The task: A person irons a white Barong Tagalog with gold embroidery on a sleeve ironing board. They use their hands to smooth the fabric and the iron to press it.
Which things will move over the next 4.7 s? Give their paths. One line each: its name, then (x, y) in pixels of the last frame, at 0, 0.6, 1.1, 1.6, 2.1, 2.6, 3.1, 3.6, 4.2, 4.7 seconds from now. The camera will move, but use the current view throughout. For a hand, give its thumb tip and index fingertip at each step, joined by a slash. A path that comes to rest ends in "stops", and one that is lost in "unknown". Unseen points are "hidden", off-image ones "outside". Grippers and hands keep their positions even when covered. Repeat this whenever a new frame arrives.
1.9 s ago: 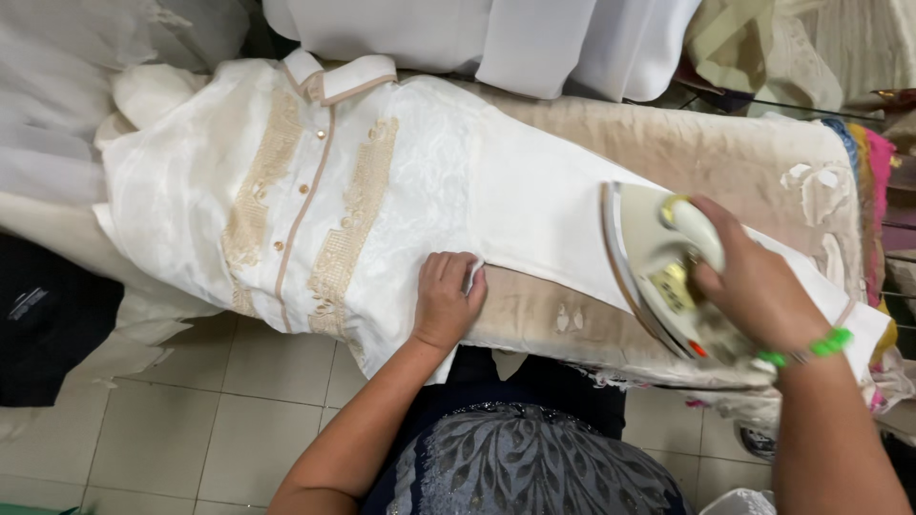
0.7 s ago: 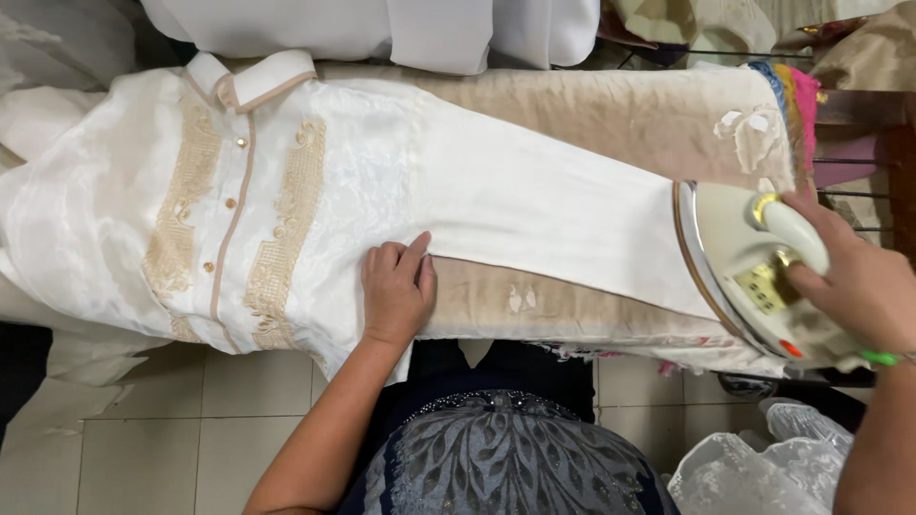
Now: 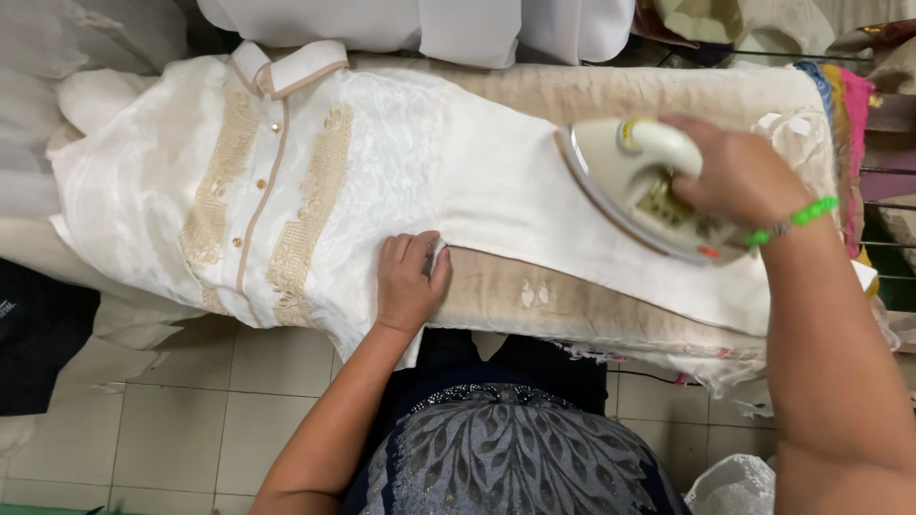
cream electric iron: (647, 186) (638, 168) (597, 274) (568, 227) (517, 140) (558, 242) (548, 186) (755, 284) (526, 134) (685, 268)
left hand: (444, 256)/(440, 245) (446, 258)/(436, 262) (445, 260)/(436, 265) (429, 261)/(420, 246) (425, 264)/(414, 243) (428, 265)/(419, 246) (445, 195)/(437, 162) (471, 189)/(466, 148) (451, 271)/(428, 227) (445, 269)/(427, 231)
right hand: (684, 193)/(663, 131) (671, 173)/(659, 115) (646, 298)/(608, 240) (600, 243)/(568, 183) (549, 135)/(523, 84) (599, 257)/(567, 200) (581, 189)/(559, 132) (807, 300)/(802, 236) (560, 126)/(529, 79) (731, 287)/(718, 216)

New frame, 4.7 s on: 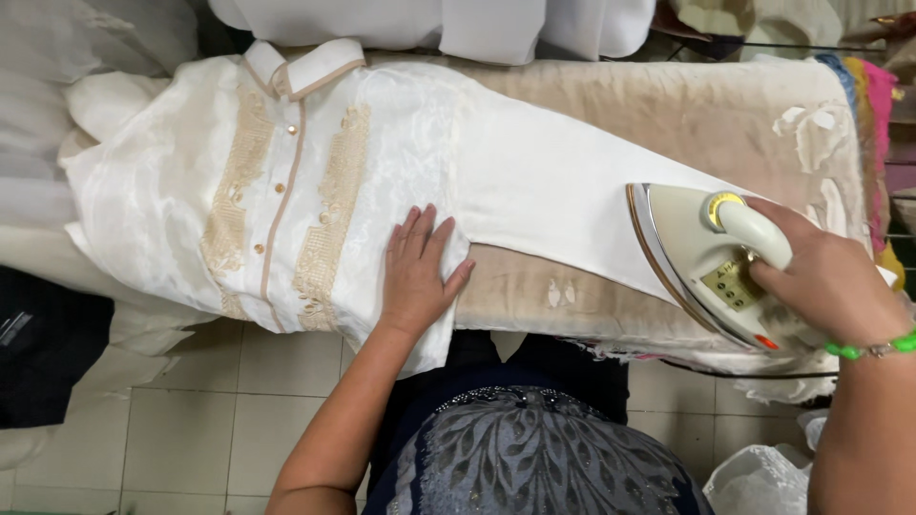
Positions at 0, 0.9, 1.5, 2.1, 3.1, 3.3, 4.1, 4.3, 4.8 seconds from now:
cream electric iron: (716, 262) (450, 238) (442, 160) (383, 144) (373, 154) (406, 125) (481, 169) (491, 105) (611, 247)
left hand: (471, 269)/(452, 230) (255, 196)/(209, 182) (230, 161)/(217, 170) (316, 290)/(316, 292) (403, 293)/(392, 290) (400, 295)/(390, 289) (378, 298)/(373, 293) (374, 308)/(368, 301) (432, 237)/(429, 226)
right hand: (764, 280)/(748, 209) (484, 243)/(432, 203) (461, 164)/(411, 118) (404, 141)/(358, 104) (391, 152)/(346, 111) (421, 107)/(383, 81) (489, 155)/(464, 121) (511, 93)/(479, 53) (648, 254)/(613, 201)

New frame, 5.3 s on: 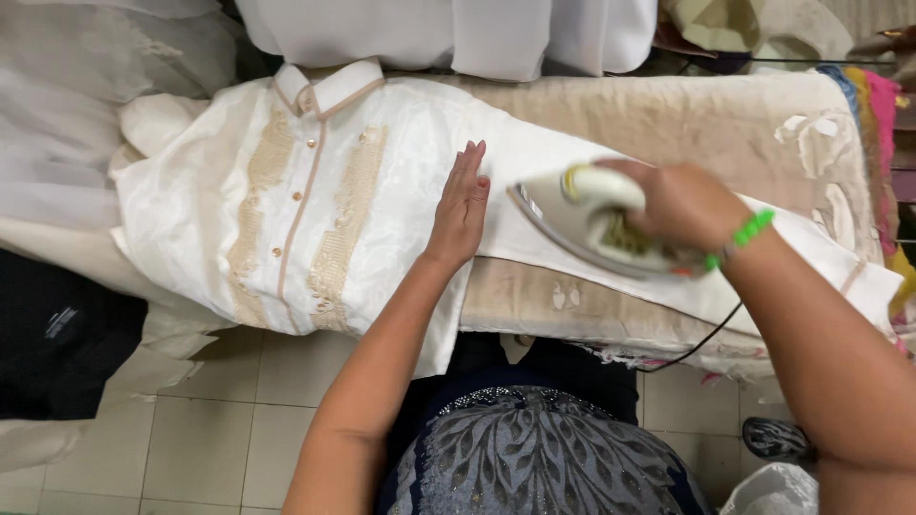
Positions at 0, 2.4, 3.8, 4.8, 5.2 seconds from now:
cream electric iron: (598, 219) hidden outside stops
white Barong Tagalog shirt with gold embroidery: (306, 226) hidden (455, 205) (522, 218) (525, 218)
left hand: (484, 190)/(483, 155) (546, 220)/(539, 192) (241, 68)/(184, 14) (327, 145)/(280, 124) (323, 101)/(307, 83)

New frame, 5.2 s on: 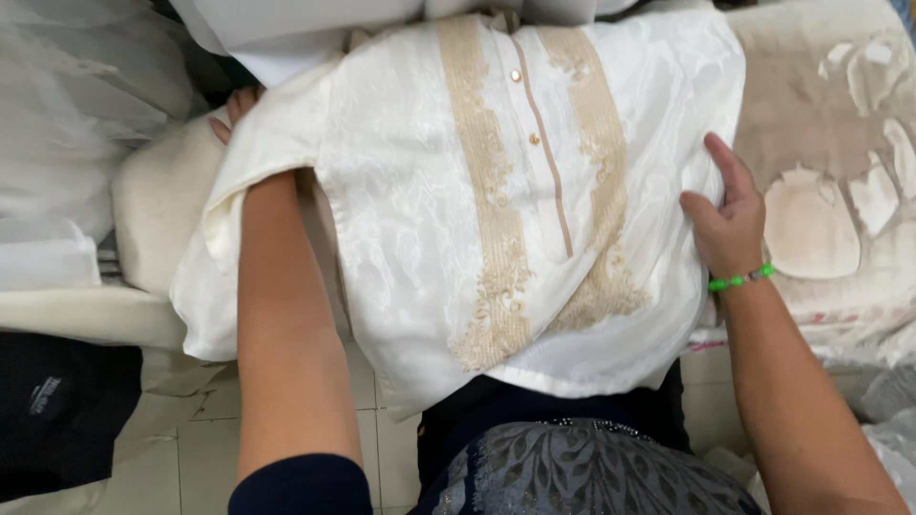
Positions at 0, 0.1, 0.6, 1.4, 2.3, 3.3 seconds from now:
white Barong Tagalog shirt with gold embroidery: (541, 200) (547, 193) (552, 197) (553, 164) (574, 176) (548, 205)
left hand: (296, 98)/(274, 79) (296, 97)/(279, 85) (334, 176)/(301, 143) outside (378, 296)/(349, 315) (390, 201)/(335, 163)
right hand: (693, 204)/(714, 149) (698, 203)/(718, 147) (719, 157)/(741, 99) (751, 118)/(781, 68) (879, 254)/(876, 215) (737, 117)/(793, 71)

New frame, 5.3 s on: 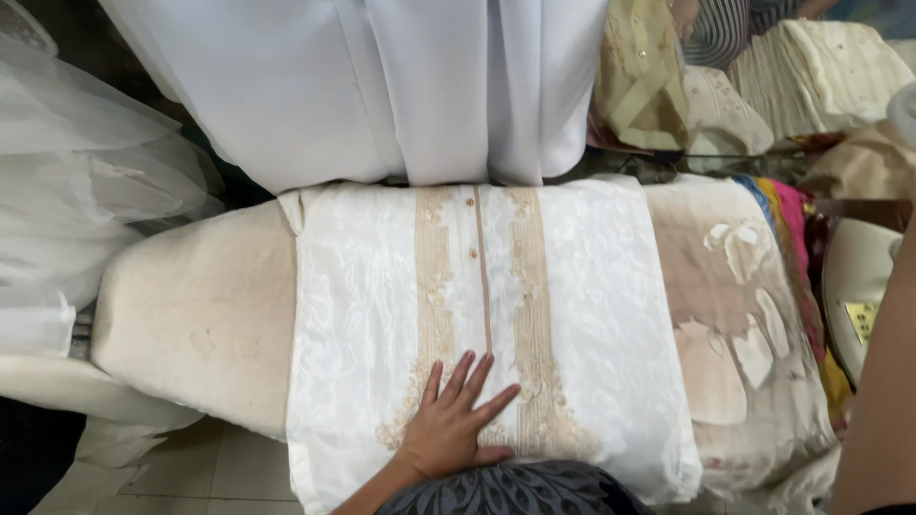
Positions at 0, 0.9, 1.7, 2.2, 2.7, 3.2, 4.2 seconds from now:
pink spray bottle with orange trigger: hidden hidden outside outside (585, 421) (486, 428) (631, 477)
left hand: (515, 465)/(519, 394) (514, 464)/(516, 393) (477, 463)/(463, 383) (462, 449)/(468, 384) outside/(499, 454) outside/(477, 488) (313, 313)/(332, 277)

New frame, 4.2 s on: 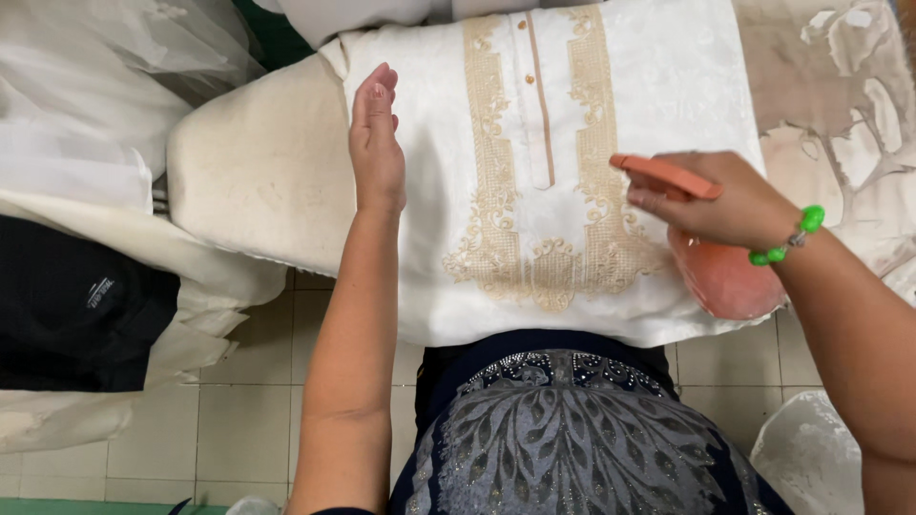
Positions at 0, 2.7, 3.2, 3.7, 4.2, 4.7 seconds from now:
left hand: (377, 99)/(389, 76) (584, 165)/(572, 118) (582, 169)/(570, 120) stops

